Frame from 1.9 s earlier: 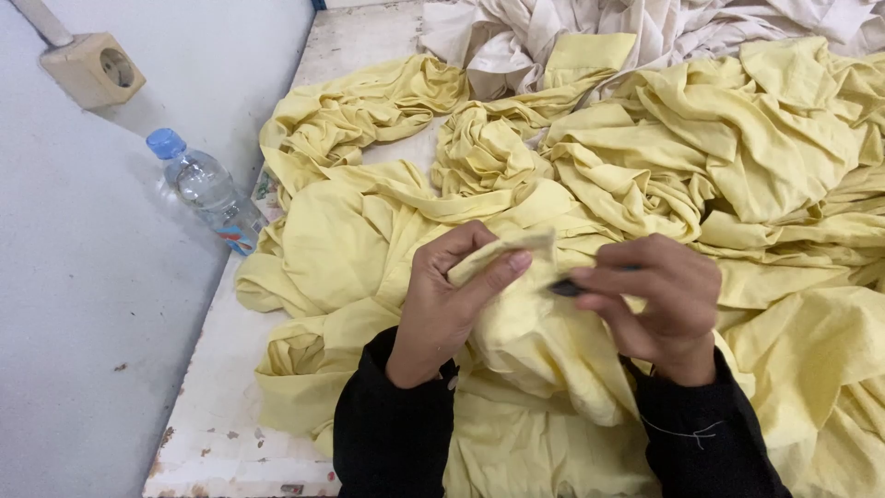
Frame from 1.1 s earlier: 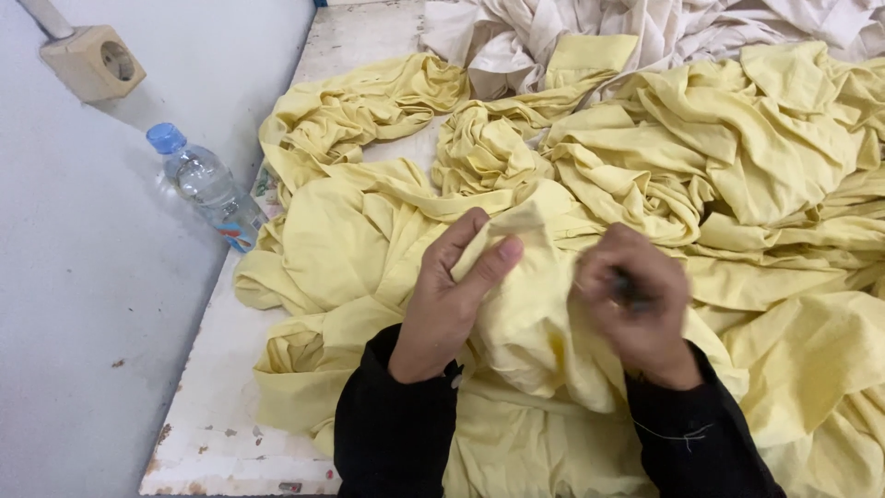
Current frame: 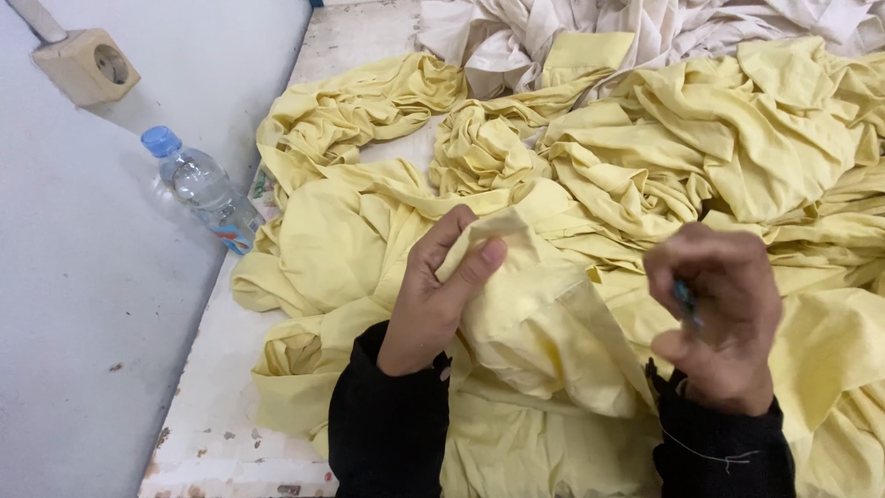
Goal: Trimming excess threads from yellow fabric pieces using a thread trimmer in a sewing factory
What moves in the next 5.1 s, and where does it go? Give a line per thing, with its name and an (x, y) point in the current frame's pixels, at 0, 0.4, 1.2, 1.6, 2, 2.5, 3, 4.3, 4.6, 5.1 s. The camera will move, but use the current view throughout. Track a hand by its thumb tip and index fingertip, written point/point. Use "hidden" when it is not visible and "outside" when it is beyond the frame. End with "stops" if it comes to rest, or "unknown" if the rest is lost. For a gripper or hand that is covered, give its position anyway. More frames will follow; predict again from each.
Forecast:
black and teal thread snips: (686, 302) (629, 278) (620, 331) (707, 318) (627, 279) (627, 274) (615, 282) (638, 297) (870, 220) (657, 264)
yellow collared shirt: (532, 325) (533, 320) (527, 322) (531, 316) (535, 321) (537, 319) (543, 324) (556, 326) (578, 291) (543, 330)
left hand: (500, 240)/(487, 255) (482, 235)/(460, 200) (500, 232)/(482, 200) (490, 220)/(466, 198) (493, 226)/(471, 208) (499, 229)/(484, 209) (504, 234)/(487, 214) (552, 245)/(550, 230) (519, 280)/(497, 259) (543, 300)/(554, 301)
right hand: (662, 317)/(676, 272) (602, 283)/(622, 264) (585, 269)/(587, 271) (656, 322)/(680, 311) (601, 288)/(619, 266) (607, 287)/(617, 263) (601, 295)/(605, 274) (579, 288)/(605, 201) (782, 211)/(806, 203) (603, 241)/(591, 195)

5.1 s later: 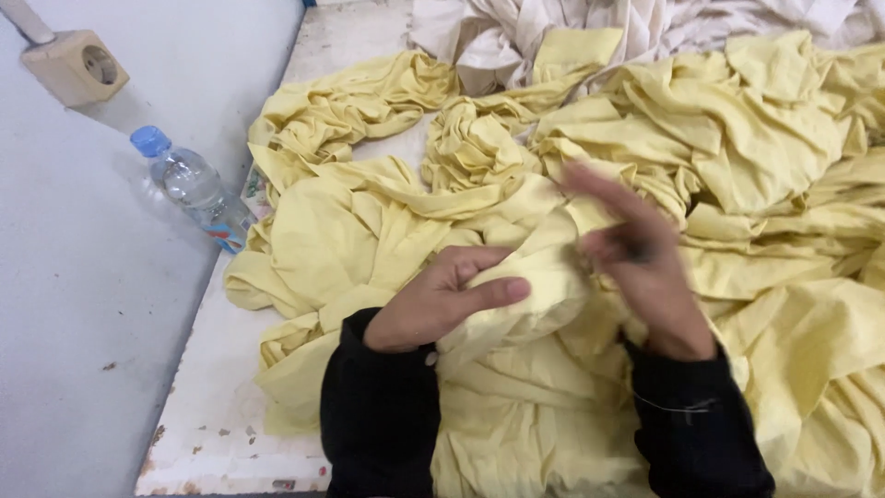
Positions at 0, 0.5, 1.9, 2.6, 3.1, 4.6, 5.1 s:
black and teal thread snips: (636, 250) (676, 219) (660, 337) (745, 260) (745, 253) (783, 269) (635, 374)
yellow collared shirt: (526, 318) (540, 293) (549, 304) (538, 295) (546, 304) (571, 295) (413, 318)
left hand: (524, 288)/(536, 290) (493, 244)/(516, 232) (463, 269)/(464, 280) (463, 246)/(465, 242) (457, 248)/(454, 273) (558, 341)/(527, 193) (120, 152)/(227, 109)
right hand: (584, 229)/(571, 184) (637, 212)/(630, 184) (640, 279)/(641, 291) (717, 193)/(722, 201) (671, 218)/(680, 180) (824, 237)/(837, 193) (585, 379)/(587, 316)

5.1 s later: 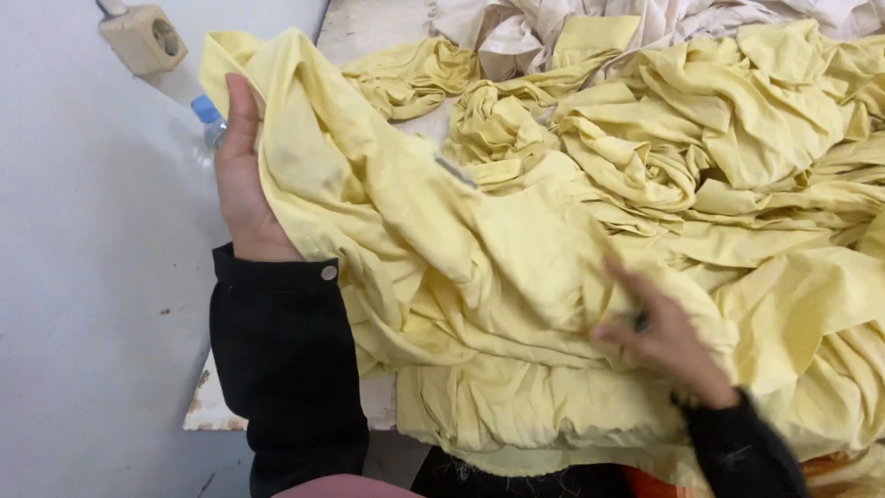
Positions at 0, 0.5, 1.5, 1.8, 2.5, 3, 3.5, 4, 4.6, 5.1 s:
black and teal thread snips: (642, 322) (646, 310) (655, 283) (783, 248) (572, 265) (558, 331) (580, 302) (548, 320) (576, 323) (629, 360)
yellow collared shirt: (456, 242) (552, 236) (424, 242) (452, 231) (514, 273) (514, 276) (514, 281) (510, 283) (511, 286) (506, 289)
left hand: (245, 77)/(314, 55) (329, 111)/(387, 101) (287, 132)/(269, 105) (256, 114)/(298, 52) (474, 288)/(475, 267) (513, 331)/(504, 324) (521, 330)/(510, 326) (503, 326)/(516, 287) (498, 326)/(478, 264) (493, 327)/(448, 259)
right hand: (596, 327)/(599, 273) (872, 197)/(827, 195) (594, 281)/(613, 235) (728, 232)/(730, 232) (553, 268)/(540, 255) (506, 328)/(504, 314) (522, 297)/(519, 294) (527, 325)/(513, 313) (536, 328)/(528, 324) (569, 344)/(557, 346)

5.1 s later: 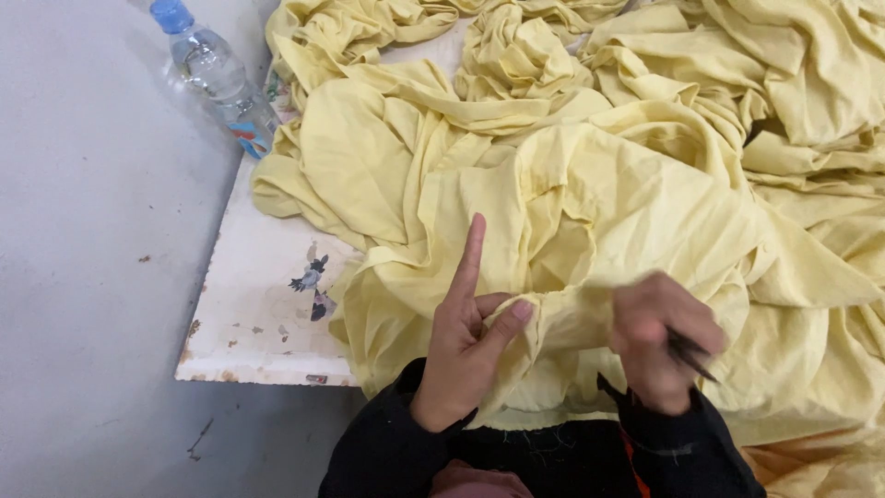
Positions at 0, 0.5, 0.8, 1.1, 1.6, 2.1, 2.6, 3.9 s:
black and teal thread snips: (686, 353) (664, 345) (571, 316) (618, 317) (646, 368) (617, 366) (683, 334) (855, 11)
yellow collared shirt: (546, 263) (547, 260) (548, 260) (545, 260) (555, 273) (558, 277) (574, 263) (548, 219)
left hand: (530, 308)/(476, 221) (514, 298)/(464, 217) (523, 302)/(468, 221) (525, 308)/(481, 226) (438, 327)/(458, 363) (486, 338)/(459, 315) (438, 273)/(440, 266) (356, 199)/(346, 182)
right hand: (612, 328)/(597, 329) (630, 358)/(628, 335) (556, 325)/(572, 301) (579, 337)/(594, 281) (621, 338)/(622, 338) (599, 333)/(602, 345) (663, 297)/(664, 293) (837, 26)/(847, 4)

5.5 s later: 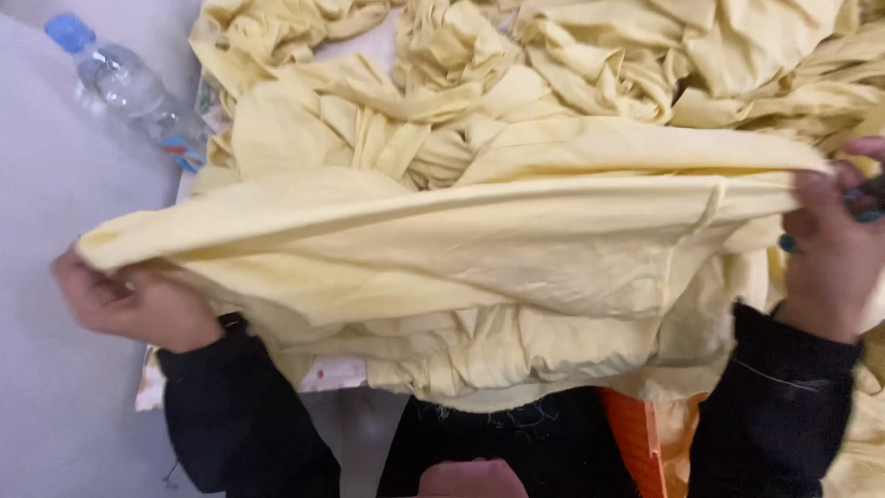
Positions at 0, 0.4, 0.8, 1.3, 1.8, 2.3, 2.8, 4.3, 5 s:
black and teal thread snips: (860, 202) (788, 171) (711, 139) (514, 343) (655, 282) (538, 291) (641, 325) (593, 350) (516, 394)
yellow collared shirt: (484, 242) (479, 218) (405, 254) (394, 261) (399, 327) (381, 327) (386, 337) (412, 307) (410, 302)
left hand: (104, 254)/(120, 259) outside (233, 193)/(206, 165) (455, 374)/(448, 321) outside (398, 324)/(376, 271) (441, 359)/(433, 339) (471, 324)/(474, 324) (469, 351)/(477, 351)
right hand: (798, 182)/(839, 176) outside/(880, 66) (680, 120)/(645, 130) (500, 355)/(479, 326) (610, 265)/(604, 243) (514, 291)/(512, 260) (598, 306)/(600, 278) (572, 335)/(537, 321) (520, 381)/(498, 382)

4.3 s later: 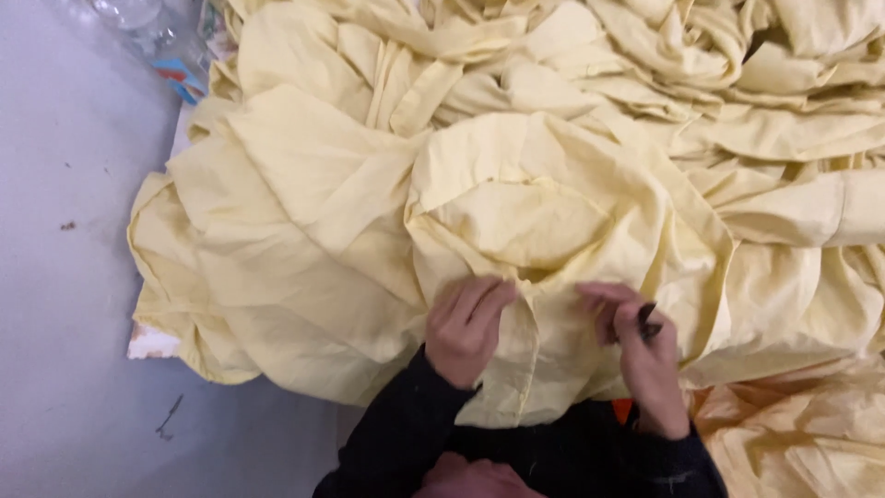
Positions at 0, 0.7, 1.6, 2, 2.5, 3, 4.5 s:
black and teal thread snips: (646, 324) (554, 366) (585, 358) (593, 346) (615, 382) (640, 356) (628, 328)
left hand: (509, 286)/(513, 286) (508, 315)/(517, 316) (508, 343)/(514, 338) (527, 375)/(526, 387) (541, 311)/(552, 291) (539, 320)/(542, 300) (573, 356)/(518, 292)
right hand: (625, 305)/(579, 288) (560, 352)/(532, 351) (598, 359)/(566, 349) (576, 302)/(555, 308) (560, 332)/(588, 322) (603, 372)/(639, 334) (599, 314)/(581, 320)

